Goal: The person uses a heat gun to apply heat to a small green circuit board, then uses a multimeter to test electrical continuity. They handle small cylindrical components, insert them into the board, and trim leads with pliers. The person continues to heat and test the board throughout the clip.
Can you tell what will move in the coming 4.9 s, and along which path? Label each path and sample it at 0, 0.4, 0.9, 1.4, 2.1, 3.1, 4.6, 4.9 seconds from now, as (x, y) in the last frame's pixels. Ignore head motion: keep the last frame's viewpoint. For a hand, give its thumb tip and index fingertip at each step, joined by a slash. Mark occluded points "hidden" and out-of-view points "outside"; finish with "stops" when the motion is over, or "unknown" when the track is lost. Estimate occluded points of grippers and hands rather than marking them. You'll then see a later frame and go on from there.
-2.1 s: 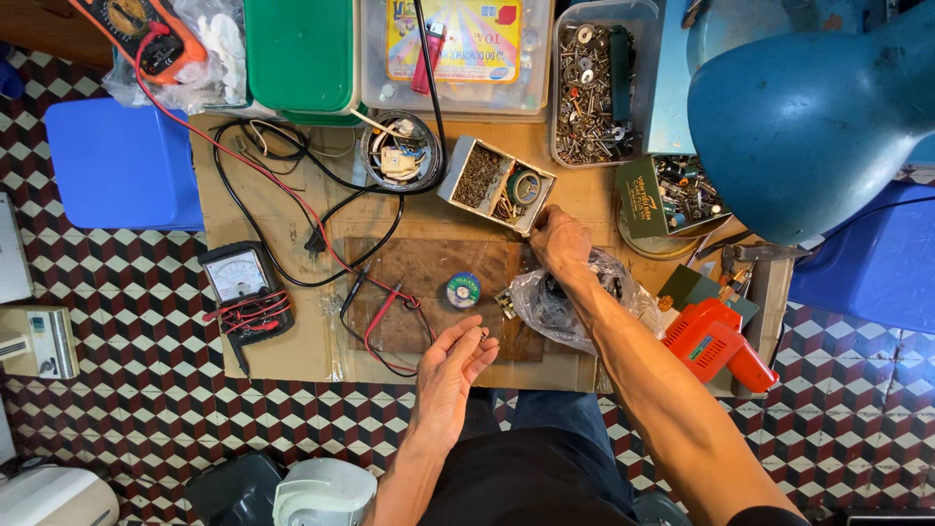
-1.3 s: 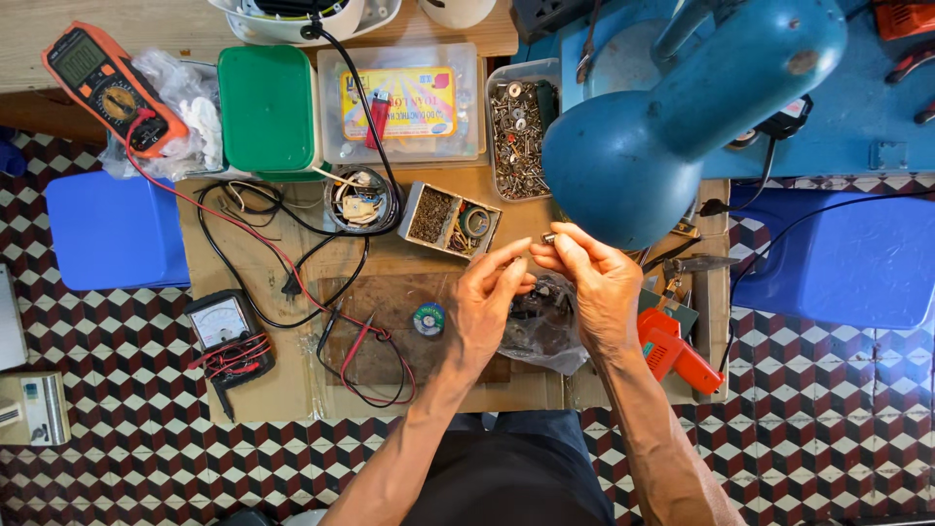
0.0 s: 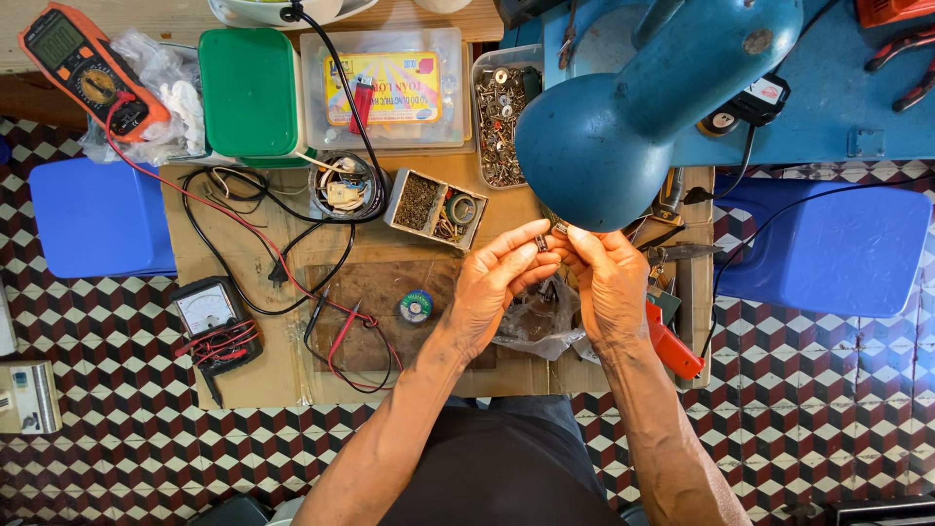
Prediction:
small black component with metal leads: (541, 243) (539, 243) (534, 242) (528, 244) (519, 244) (544, 247) (556, 247) (561, 252)
left hand: (529, 247)/(546, 226) (529, 248)/(545, 226) (525, 249)/(538, 228) (515, 247)/(532, 230) (519, 253)/(521, 231) (528, 248)/(542, 233) (538, 256)/(546, 237) (543, 262)/(550, 244)
right hand: (579, 231)/(569, 222) (576, 233)/(570, 227) (572, 238)/(567, 229) (568, 239)/(562, 228) (523, 252)/(525, 240) (555, 259)/(558, 241) (558, 262)/(567, 254) (561, 266)/(572, 260)

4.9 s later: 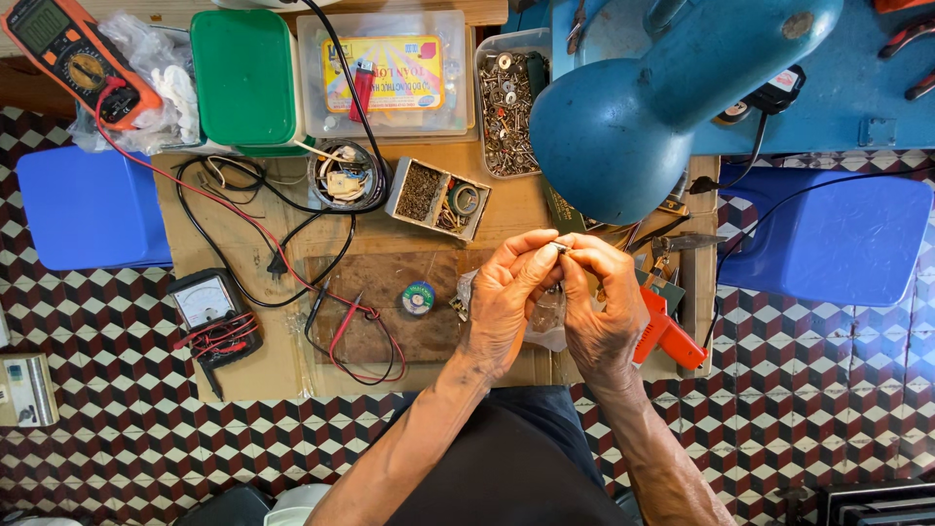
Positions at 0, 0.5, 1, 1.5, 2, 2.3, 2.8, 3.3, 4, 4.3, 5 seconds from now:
clear plastic bag of small components: (544, 314) (544, 314) (544, 314) (517, 347) (495, 332) (471, 270) (442, 248) (434, 253) (209, 237) (208, 228) (208, 228)
small circuit board: (459, 307) (459, 307) (459, 307) (459, 307) (459, 307) (459, 307) (459, 307) (459, 307) (459, 307) (459, 307) (472, 289)
left hand: (543, 255)/(549, 237) (546, 255)/(552, 237) (423, 237)/(428, 224) (495, 341)/(491, 309) (497, 326)/(507, 319) (465, 308)/(474, 305) (443, 317)/(454, 311) (397, 308)/(409, 306) (126, 247)/(138, 236) (164, 306)/(141, 288) (443, 317)/(448, 324)
right hand: (562, 259)/(573, 253) (566, 259)/(577, 253) (603, 293)/(599, 293) (565, 335)/(599, 310) (544, 302)/(539, 295) (514, 228)/(522, 210) (509, 211)/(526, 195) (513, 223)/(525, 212) (415, 259)/(422, 249) (377, 257)/(379, 247) (524, 325)/(522, 325)

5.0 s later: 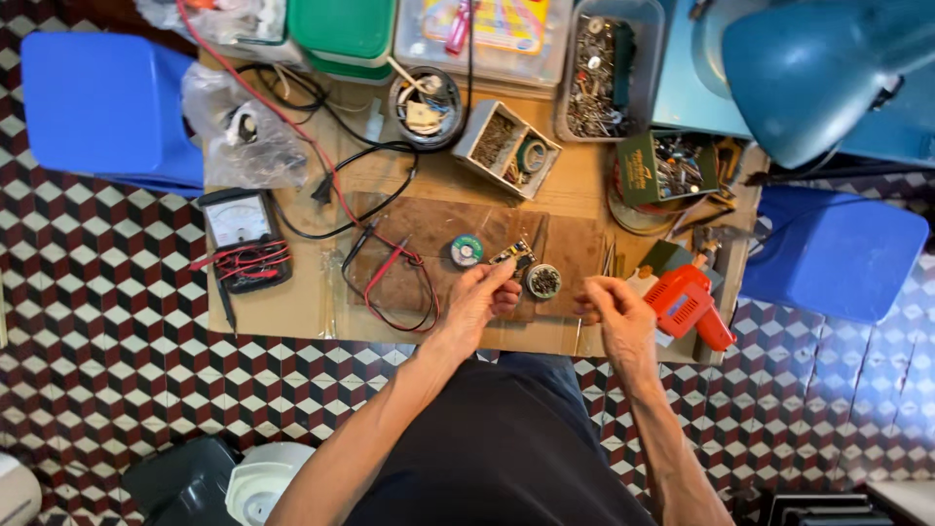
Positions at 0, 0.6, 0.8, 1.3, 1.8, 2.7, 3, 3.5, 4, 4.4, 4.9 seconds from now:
small circuit board: (511, 254) (526, 264) (527, 259) (579, 241) (628, 217) (684, 222) (677, 219) (618, 240) (612, 235) (601, 238) (612, 240)
small black component with metal leads: hidden hidden hidden hidden hidden hidden hidden hidden (734, 235) (731, 234) (695, 233)
left hand: (505, 268)/(505, 278) (528, 289)/(528, 255) (524, 278)/(525, 258) (616, 269)/(605, 227) (700, 270)/(712, 215) (811, 327)/(837, 263) (799, 326)/(830, 261) (691, 293)/(678, 240) (645, 246)/(643, 219) (637, 243)/(635, 220) (645, 247)/(643, 225)
right hand: (594, 283)/(586, 285) (628, 319)/(621, 307) (640, 332)/(638, 315) (699, 300)/(691, 289) (740, 238)/(737, 221) (913, 312)/(910, 281) (890, 307)/(888, 276) (732, 263)/(732, 243) (731, 245)/(736, 229) (729, 246)/(738, 229) (700, 247)/(708, 235)

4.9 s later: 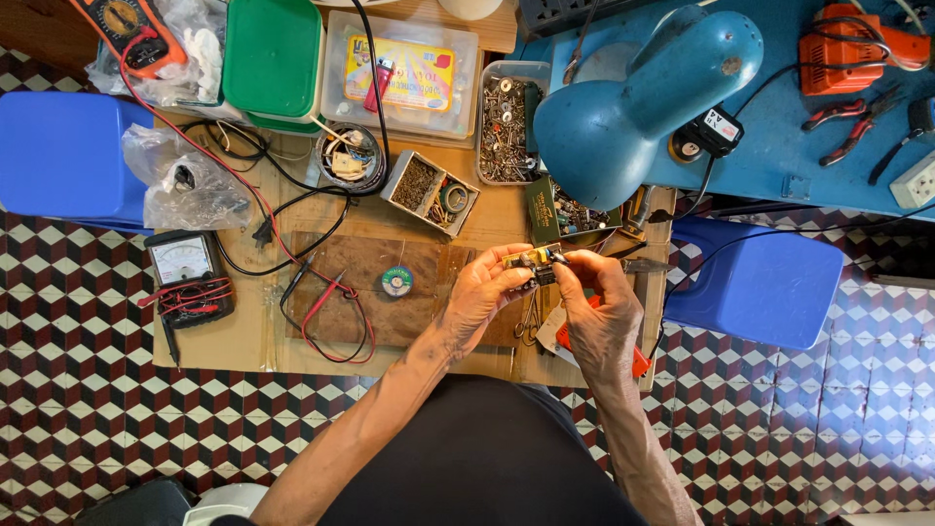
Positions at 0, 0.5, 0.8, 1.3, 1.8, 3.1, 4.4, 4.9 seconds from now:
small circuit board: (535, 266) (530, 268) (527, 268) (541, 261) (546, 264) stops
left hand: (522, 270)/(528, 251) (520, 270)/(529, 252) (525, 274)/(530, 252) (535, 279)/(536, 253) (523, 265)/(533, 256) (527, 263)/(540, 258) stops
right hand: (562, 270)/(570, 258) (555, 268)/(558, 252) (547, 268)/(550, 252) (553, 274)/(560, 258) (560, 270)/(563, 255) (565, 271)/(565, 259) (566, 270)/(569, 261) (568, 271)/(573, 261)

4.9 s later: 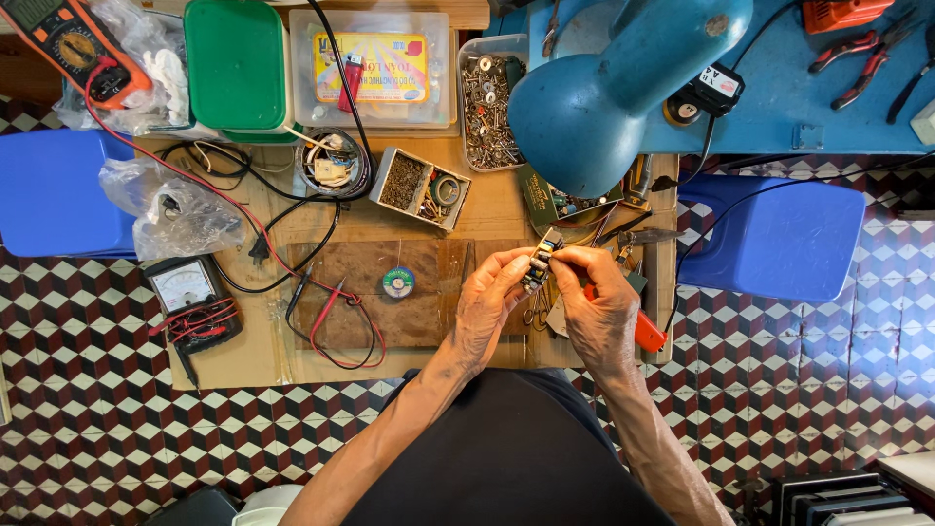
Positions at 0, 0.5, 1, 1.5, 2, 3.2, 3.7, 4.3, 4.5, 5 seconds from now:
small circuit board: (542, 259) (542, 259) (541, 261) (506, 295) (506, 318) (379, 329) (426, 342) (525, 375) (539, 369) (509, 321)
orange-handled needle-nose pliers: hidden hidden hidden hidden hidden (614, 269) (614, 269) (614, 269) (626, 275) (853, 323)
left hand: (519, 262)/(535, 255) (518, 262)/(534, 255) (518, 262)/(534, 257) (489, 239)/(506, 264) (540, 260)/(545, 238) (381, 279)/(382, 274) (438, 291)/(438, 285) (536, 319)/(532, 308) (551, 314)/(543, 298) (529, 262)/(527, 247)
right hand: (557, 265)/(561, 254) (555, 269)/(556, 256) (554, 269)/(555, 257) (576, 265)/(571, 254) (571, 261)/(565, 249) (615, 340)/(632, 318) (649, 319)/(654, 299) (623, 281)/(626, 283) (642, 274)/(646, 276) (817, 313)/(801, 314)

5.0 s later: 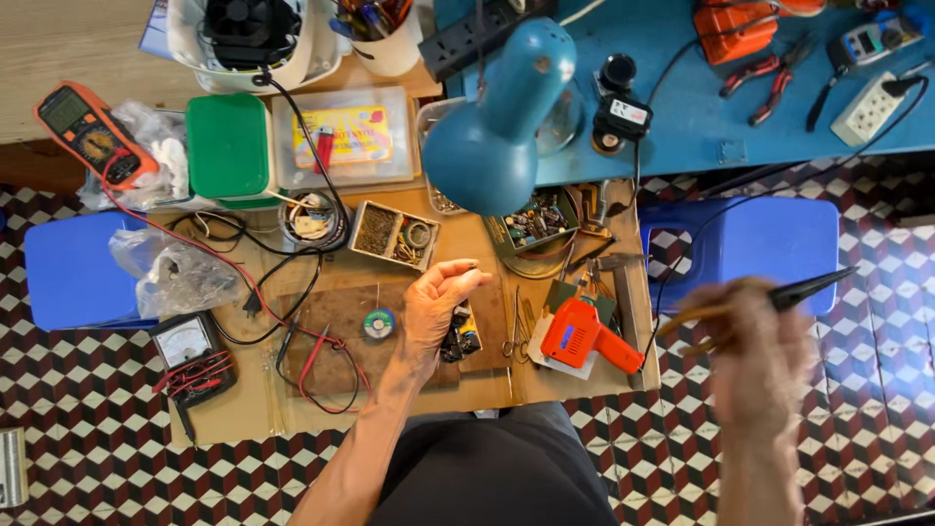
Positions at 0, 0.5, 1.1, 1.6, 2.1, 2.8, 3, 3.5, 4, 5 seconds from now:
small circuit board: (460, 335) (450, 308) (448, 304) (451, 304) (453, 305) (458, 309) (457, 309) (455, 311) (456, 312) (456, 321)
orange-handled needle-nose pliers: (763, 302) (499, 304) (482, 283) (487, 282) (491, 285) (498, 289) (496, 288) (494, 292) (496, 294) hidden
small black component with metal leads: (486, 273) (472, 238) (473, 237) (474, 239) (476, 242) (487, 244) (485, 244) (481, 248) (482, 251) (474, 253)
left hand: (473, 277)/(475, 264) (469, 249)/(472, 239) (469, 250)/(474, 237) (470, 252)/(474, 237) (473, 255)/(477, 240) (477, 256)/(483, 243) (477, 258)/(483, 245) (477, 260)/(482, 243) (476, 263)/(482, 246) (467, 265)/(472, 251)
right hand: (738, 298)/(726, 302) (490, 319)/(472, 328) (479, 295)/(460, 311) (485, 294)/(467, 311) (492, 295)/(481, 321) (497, 299)/(475, 315) (496, 299)/(472, 314) (494, 300)/(472, 319) (492, 300)/(477, 323) (490, 265)/(483, 254)

